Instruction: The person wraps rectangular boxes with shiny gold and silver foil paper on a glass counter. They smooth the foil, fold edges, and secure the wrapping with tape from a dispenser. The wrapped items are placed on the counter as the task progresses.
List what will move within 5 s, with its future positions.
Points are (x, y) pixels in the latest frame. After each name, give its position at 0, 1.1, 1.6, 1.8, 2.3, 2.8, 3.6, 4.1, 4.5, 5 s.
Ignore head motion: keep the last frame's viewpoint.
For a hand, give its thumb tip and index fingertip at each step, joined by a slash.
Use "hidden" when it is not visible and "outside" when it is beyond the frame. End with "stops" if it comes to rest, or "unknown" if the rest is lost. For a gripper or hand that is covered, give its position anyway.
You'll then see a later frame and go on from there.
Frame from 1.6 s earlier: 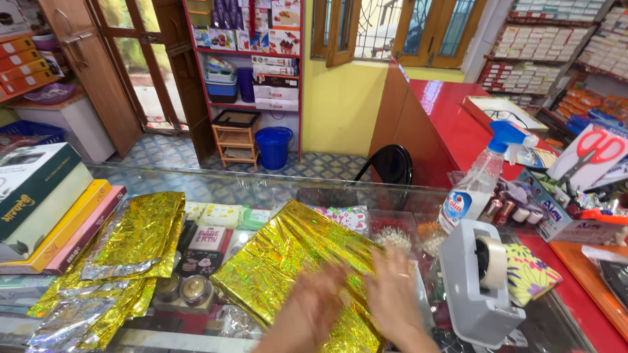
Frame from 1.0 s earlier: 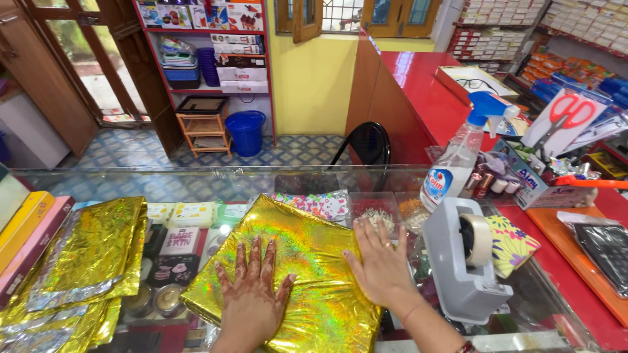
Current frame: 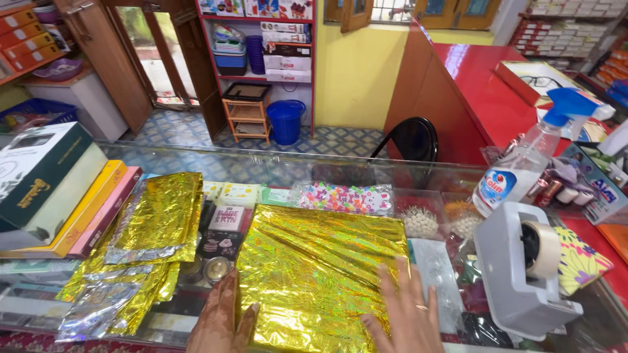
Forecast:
gold foil-wrapped box: (322, 277) (354, 253) (343, 254) (350, 255) (351, 259) (344, 258) (352, 252) (335, 263) (341, 271) (343, 270)
left hand: (253, 304)/(233, 266) (308, 241)/(292, 214) (310, 239)/(286, 212) (312, 234)/(295, 204) (312, 240)/(303, 211) (301, 244)/(273, 211) (245, 240)/(243, 183) (303, 246)/(293, 213) (310, 261)/(300, 223) (335, 248)/(331, 217)
right hand: (366, 316)/(387, 269) (331, 231)/(332, 202) (355, 195)/(361, 170) (330, 219)/(334, 190) (333, 254)/(344, 218) (416, 241)/(443, 219) (446, 230)/(426, 198) (370, 234)/(372, 205) (372, 266)/(382, 230) (350, 248)/(358, 217)

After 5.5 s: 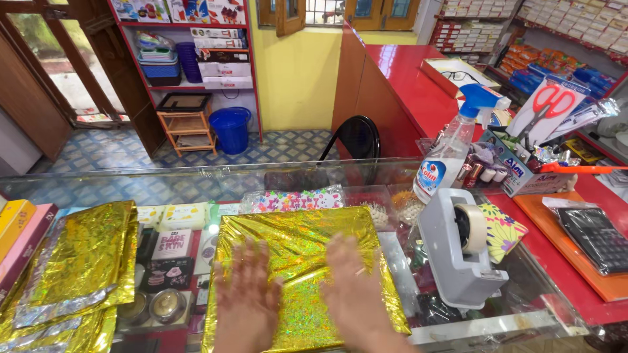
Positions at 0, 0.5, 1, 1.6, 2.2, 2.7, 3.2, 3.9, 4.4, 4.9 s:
gold foil-wrapped box: (302, 277) (308, 267) (316, 208) (313, 198) (272, 195) (279, 199) (337, 223) (314, 271) (234, 245) (149, 268)
left hand: (277, 280)/(260, 245) (252, 278)/(220, 247) (302, 272)/(216, 171) (222, 219)/(204, 177) (194, 217)/(195, 204) (167, 218)/(158, 188) (319, 226)/(316, 153) (282, 303)/(302, 237) outside/(114, 310) outside
right hand: (327, 280)/(338, 241) (366, 275)/(396, 242) (372, 249)/(357, 233) (382, 212)/(383, 194) (339, 230)/(404, 128) (374, 205)/(382, 171) (398, 220)/(471, 190) (376, 277)/(371, 234) (344, 270)/(323, 267) (327, 255)/(312, 206)

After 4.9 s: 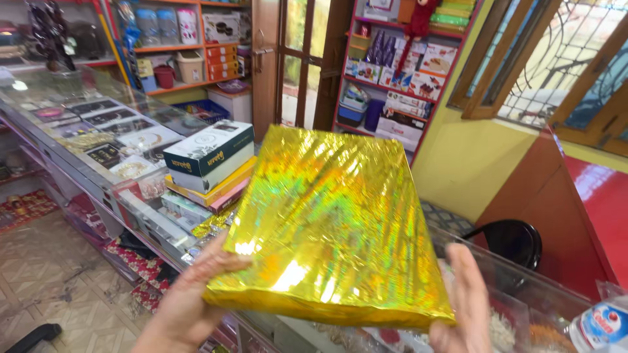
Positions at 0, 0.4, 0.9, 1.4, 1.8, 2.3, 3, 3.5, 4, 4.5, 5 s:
gold foil-wrapped box: (332, 226) (202, 200) (110, 163) (126, 151) (115, 147) (124, 144) (162, 147) (176, 146) (182, 146) (182, 151) (165, 137)
left hand: (223, 256)/(230, 234) (41, 231)/(95, 215) (39, 206)/(54, 198) (70, 169)/(61, 165) (66, 148)/(56, 145) (83, 143)/(74, 140) (124, 152)/(123, 148) (146, 160)/(127, 153) (141, 165)/(115, 154) (142, 174)/(123, 158) (147, 147)/(130, 130)
right hand: (458, 291)/(457, 250) (254, 238)/(271, 203) (127, 179)/(155, 153) (124, 161)/(160, 138) (104, 156)/(138, 136) (108, 152)/(152, 146) (141, 159)/(176, 158) (147, 161)/(181, 154) (147, 167)/(183, 160) (147, 172)/(184, 167) (137, 148)/(169, 134)

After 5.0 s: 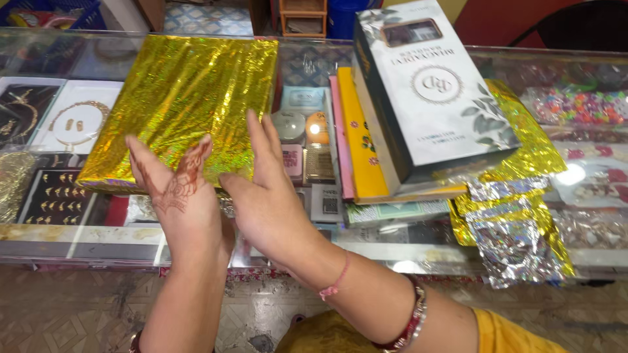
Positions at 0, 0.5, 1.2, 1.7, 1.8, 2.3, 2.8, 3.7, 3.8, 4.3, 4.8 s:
gold foil-wrapped box: (186, 110) (212, 113) stops
gold and silver foil sheet: (525, 142) (525, 142) (525, 142) (525, 142) (525, 142) (525, 142) (486, 134) (511, 131) (517, 125) (523, 151) (542, 136)
left hand: (204, 152)/(130, 135) (380, 111)/(314, 58) (511, 94)/(463, 40) (428, 131)/(411, 92) (430, 130)/(424, 93) (554, 181)/(584, 145) (505, 194)/(498, 143) (499, 162)/(487, 144) (517, 169)/(512, 152) (524, 188)/(507, 140) (504, 218)/(475, 164)
right hand: (228, 175)/(252, 110) (437, 147)/(479, 13) (593, 133)/(599, 62) (465, 192)/(456, 135) (462, 193)/(451, 137) (527, 183)/(527, 138) (562, 200)/(546, 159) (554, 190)/(550, 129) (568, 177)/(542, 131) (574, 153)/(553, 137) (596, 137)/(573, 120)

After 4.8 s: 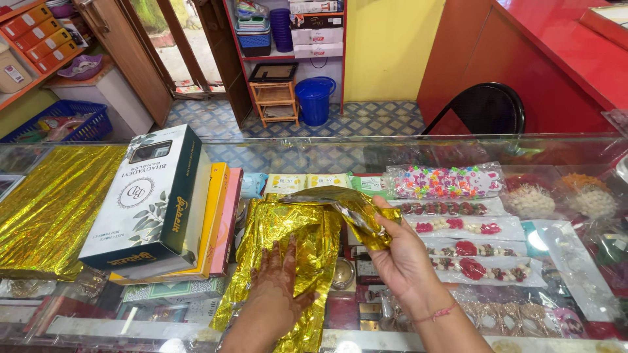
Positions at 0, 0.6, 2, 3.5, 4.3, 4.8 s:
gold and silver foil sheet: (348, 211) (324, 213) (323, 201) (314, 199) (318, 203) (326, 204)
left hand: (315, 295)/(292, 241) (265, 245)/(268, 241) (272, 222)/(272, 195) (257, 225)/(246, 212) (264, 230)/(255, 208) (289, 247)/(277, 224)
right hand: (379, 212)/(373, 195) (372, 211)/(365, 201) (383, 220)/(365, 195) (362, 181)/(363, 174) (327, 231)/(329, 198) (357, 202)/(350, 179)

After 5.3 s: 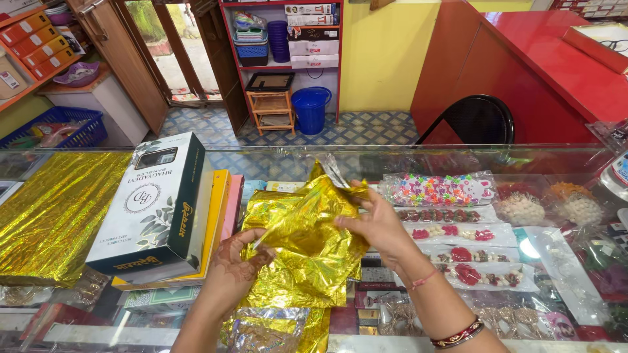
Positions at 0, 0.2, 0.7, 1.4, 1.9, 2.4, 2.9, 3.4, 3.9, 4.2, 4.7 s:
gold and silver foil sheet: (314, 221) (343, 214) (372, 212) (367, 287) (375, 297) (396, 257) (412, 256) (415, 252) (451, 256) (446, 252) (461, 254)
gold and silver foil sheet: (289, 270) (264, 249) (287, 239) (310, 220) (297, 231) (299, 239) stops
left hand: (270, 255)/(261, 236) (262, 252)/(247, 231) (287, 247)/(265, 225) (280, 222)/(263, 199) (305, 244)/(307, 221) (338, 234)/(346, 225) (386, 253)/(357, 216) (378, 242)/(378, 227) (399, 274)/(398, 242) (500, 305)/(468, 246) (488, 281)/(474, 253)
right hand: (342, 219)/(350, 183) (367, 201)/(364, 192) (397, 190)/(380, 184) (357, 248)/(326, 233) (358, 255)/(329, 238) (431, 225)/(420, 195) (437, 313)/(441, 245) (474, 261)/(463, 254) (513, 232)/(505, 222) (485, 235)/(482, 228) (505, 234)/(488, 230)

